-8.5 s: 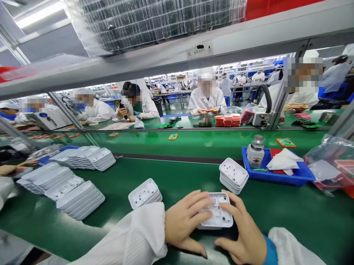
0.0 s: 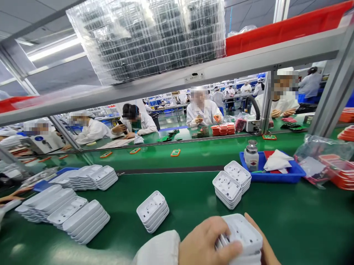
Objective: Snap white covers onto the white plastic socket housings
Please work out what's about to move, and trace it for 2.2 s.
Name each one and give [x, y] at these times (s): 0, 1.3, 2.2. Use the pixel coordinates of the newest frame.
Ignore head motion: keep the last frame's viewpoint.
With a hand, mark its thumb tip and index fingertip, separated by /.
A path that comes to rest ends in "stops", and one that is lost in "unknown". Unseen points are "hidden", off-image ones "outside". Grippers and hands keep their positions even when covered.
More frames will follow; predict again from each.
stack of white plastic housings: [239, 239] [226, 227] [215, 198]
left hand: outside/[236, 227] [211, 244]/[218, 222] [208, 196]/[198, 185]

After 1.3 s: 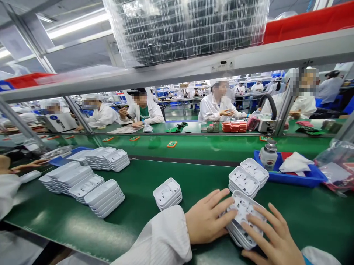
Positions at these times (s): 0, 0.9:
stack of white plastic housings: [244, 219] [231, 190]
left hand: [229, 232]/[237, 212] [224, 187]/[212, 176]
right hand: [245, 244]/[240, 226] [243, 216]/[251, 193]

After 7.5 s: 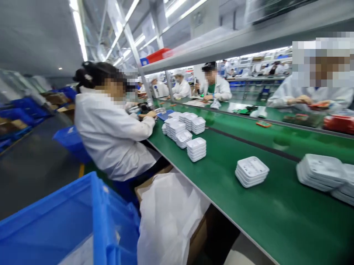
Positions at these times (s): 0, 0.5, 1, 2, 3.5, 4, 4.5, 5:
white plastic socket housing: hidden hidden hidden hidden outside [332, 204] [327, 215] [289, 195]

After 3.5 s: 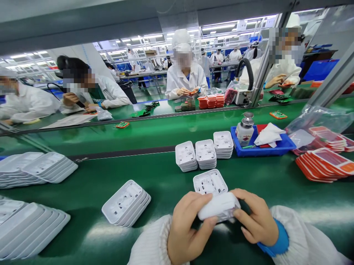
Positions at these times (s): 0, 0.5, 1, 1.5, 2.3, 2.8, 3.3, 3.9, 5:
stack of white plastic housings: [126, 204] [126, 204] [126, 204] [126, 204] [123, 212] [48, 239] [17, 235] [37, 228] [37, 228]
white plastic socket housing: [219, 207] [182, 205] [181, 220] [160, 215] [120, 204] hidden hidden hidden hidden
white plastic socket housing: hidden hidden hidden hidden hidden hidden [213, 189] [203, 237] [168, 210]
left hand: [210, 215]/[211, 197] [173, 205]/[180, 199] [186, 224]/[182, 226] [164, 233]/[166, 233] [129, 216]/[93, 206] [72, 233]/[25, 244] [58, 219]/outside [198, 243]/[193, 221] [157, 212]/[162, 200]
right hand: [237, 209]/[227, 198] [226, 217]/[215, 200] [225, 212]/[216, 197] [226, 209]/[219, 196] [232, 208]/[223, 197] unknown

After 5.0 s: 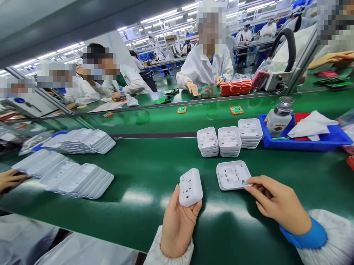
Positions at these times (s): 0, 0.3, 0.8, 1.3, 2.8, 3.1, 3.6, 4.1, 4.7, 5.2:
white plastic socket housing: [190, 187] [183, 184] [163, 189] stops
white plastic socket housing: [233, 174] [237, 174] [233, 194] [226, 207] [226, 210] [227, 209] [223, 207] [225, 212] [230, 214] [230, 215]
left hand: [180, 187]/[184, 177] [172, 188]/[178, 178] [183, 198]/[167, 182] [228, 214]/[223, 205] [225, 222]/[225, 214] [228, 219]/[228, 212] [227, 216]/[229, 214] [226, 222]/[226, 216] [234, 224]/[237, 221] [233, 225]/[235, 225]
right hand: [250, 186]/[247, 186] [254, 186]/[253, 189] [257, 203]/[258, 212] [246, 209]/[239, 201] [242, 208]/[231, 191] [246, 211]/[232, 192] [241, 218]/[224, 197] [241, 216]/[229, 193] [244, 211]/[242, 215] [244, 214]/[242, 217]

